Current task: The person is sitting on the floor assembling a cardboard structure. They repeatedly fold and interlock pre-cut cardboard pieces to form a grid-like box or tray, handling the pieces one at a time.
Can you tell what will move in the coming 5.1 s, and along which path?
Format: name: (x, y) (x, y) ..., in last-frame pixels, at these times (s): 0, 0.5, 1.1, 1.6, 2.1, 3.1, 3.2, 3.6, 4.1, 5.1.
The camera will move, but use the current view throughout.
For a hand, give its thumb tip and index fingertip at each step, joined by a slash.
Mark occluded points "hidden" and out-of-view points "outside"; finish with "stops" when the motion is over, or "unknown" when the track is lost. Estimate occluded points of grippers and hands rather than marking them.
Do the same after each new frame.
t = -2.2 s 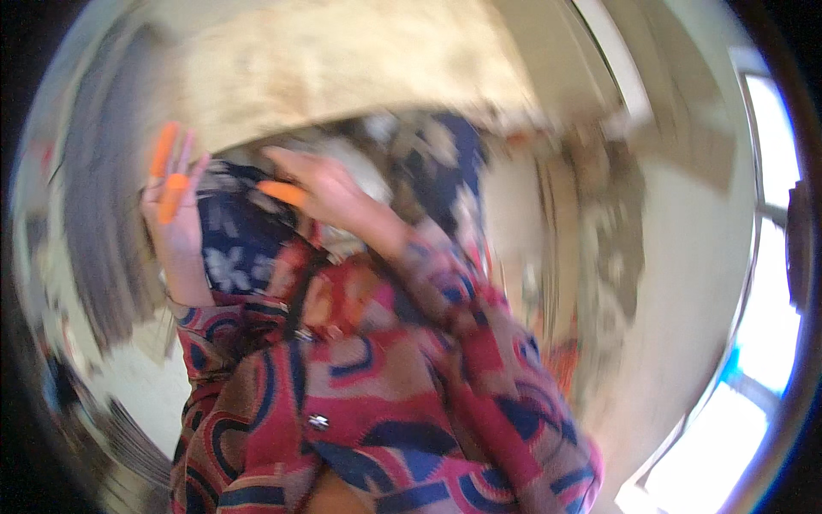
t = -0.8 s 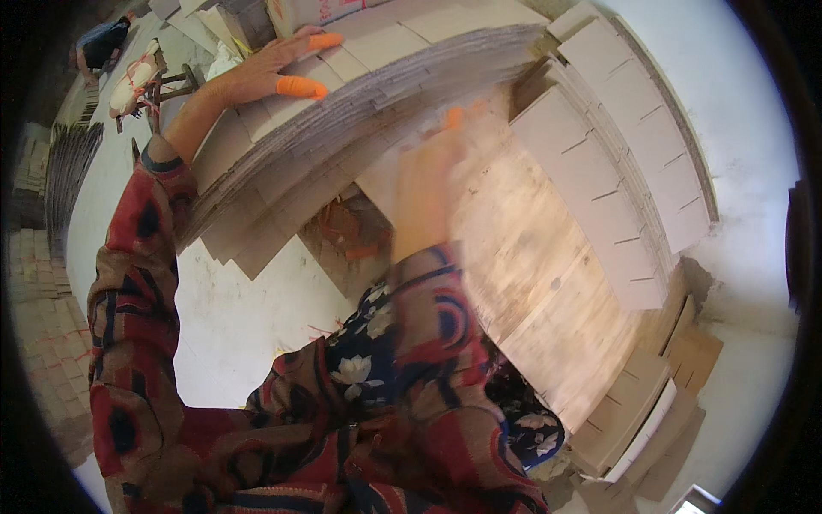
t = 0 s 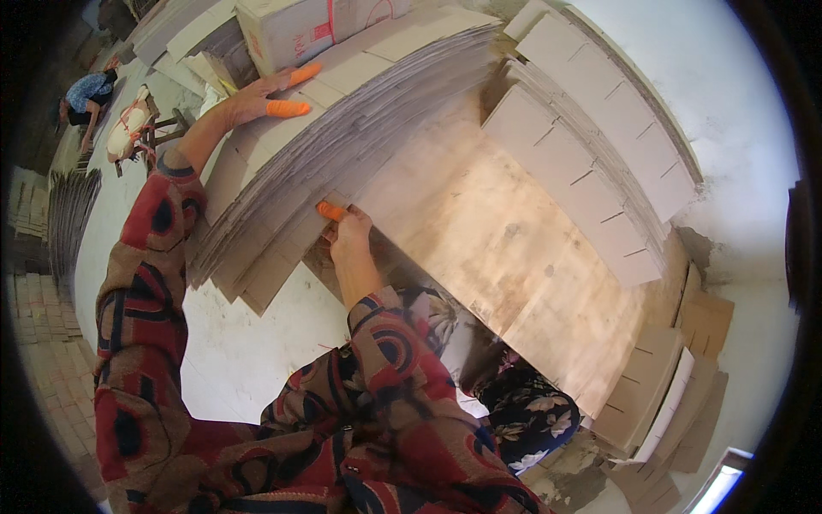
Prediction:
thick stack of slotted cardboard strips: (327, 141) (325, 206) (329, 210) (589, 345) (570, 313) (589, 331) (589, 331) (581, 325) (579, 316) (536, 291)
left hand: (300, 110)/(307, 72) (243, 191)/(264, 165) (219, 210)/(228, 178) (419, 213)/(451, 178) (552, 229)/(550, 220) (546, 218)/(560, 184) stops
right hand: (323, 204)/(329, 198) (361, 244)/(358, 253) (327, 252)/(356, 227) (474, 382)/(491, 350) (531, 331)/(519, 322) (602, 416)/(612, 414) (601, 415)/(612, 412) (597, 403)/(614, 392) (600, 399)/(617, 385) (594, 401)/(610, 392)

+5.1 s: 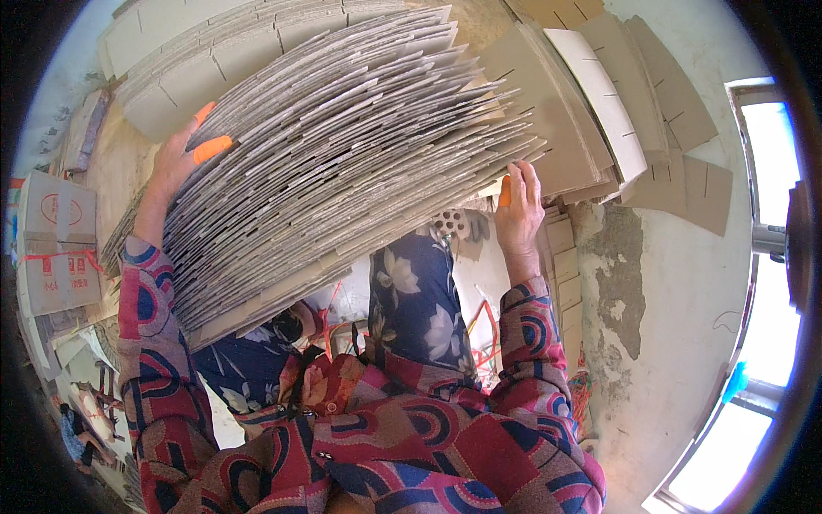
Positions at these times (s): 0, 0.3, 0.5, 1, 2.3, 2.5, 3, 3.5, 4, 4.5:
thick stack of slotted cardboard strips: (334, 170) (334, 171) (333, 172) (333, 173) (314, 174) (311, 172) (311, 177) stops
right hand: (509, 187)/(512, 164) (508, 188)/(510, 160) (504, 192)/(509, 162) (511, 181)/(510, 150) (494, 119)/(478, 83) (488, 114)/(468, 85) (472, 95)/(450, 64) (469, 73)/(449, 28) (465, 69)/(450, 50) (458, 60)/(436, 16)

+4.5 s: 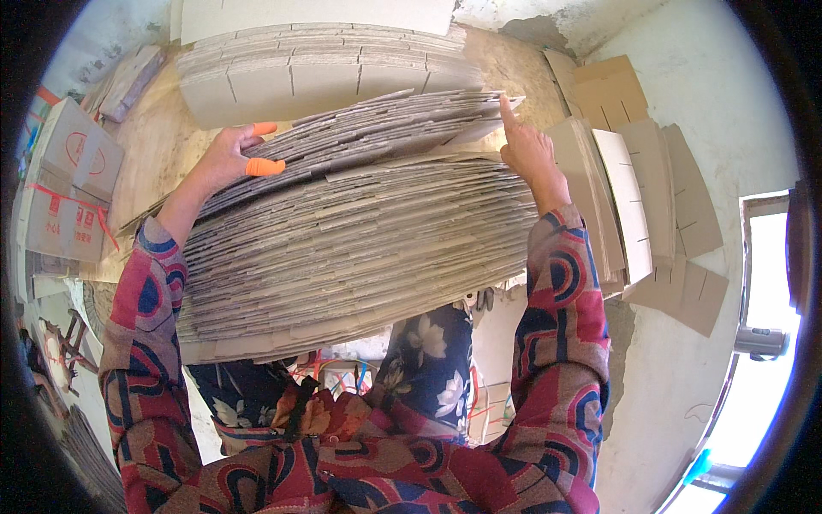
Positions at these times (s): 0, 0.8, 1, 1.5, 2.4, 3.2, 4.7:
thick stack of slotted cardboard strips: (357, 225) (364, 228) (357, 228) (358, 174) (539, 414) (549, 411) hidden
left hand: (278, 166)/(277, 128) (274, 159)/(275, 147) (263, 156)/(265, 153) (271, 143)/(267, 135) (351, 461)/(419, 504) (550, 453)/(573, 450) (351, 329)/(347, 311)
right hand: (514, 145)/(506, 97) (522, 148)/(524, 145) (470, 305)/(473, 289) (311, 214)/(307, 218) (470, 420)/(466, 397) (517, 442)/(523, 431) (579, 229)/(587, 223)

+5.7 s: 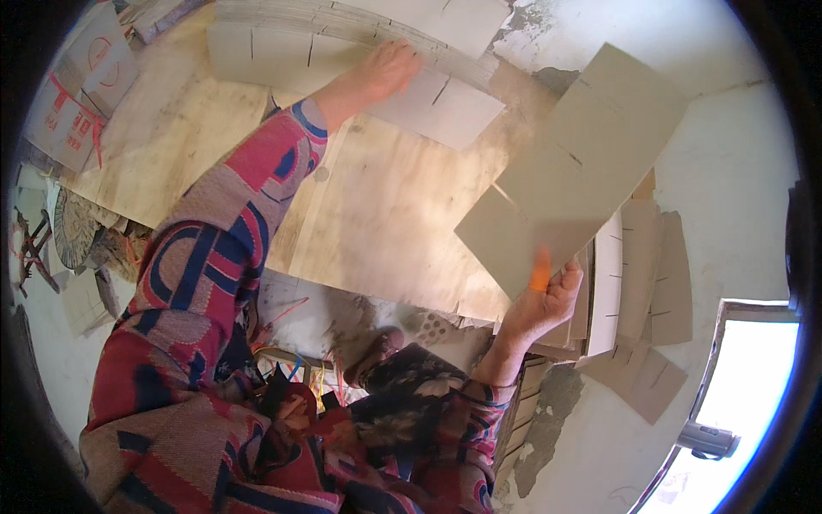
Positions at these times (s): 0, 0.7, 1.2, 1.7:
short slotted cardboard piece: (572, 173) (501, 133) (515, 148) (501, 124)
long slotted cardboard strip: (347, 75) (295, 141) (382, 199) (381, 211)
left hand: (402, 79)/(410, 68) (411, 164)/(411, 161) (425, 169)/(427, 134) (403, 77)/(409, 69)
right hand: (543, 249)/(559, 242) (490, 212)/(520, 189) (479, 229)/(505, 210) (466, 219)/(505, 200)

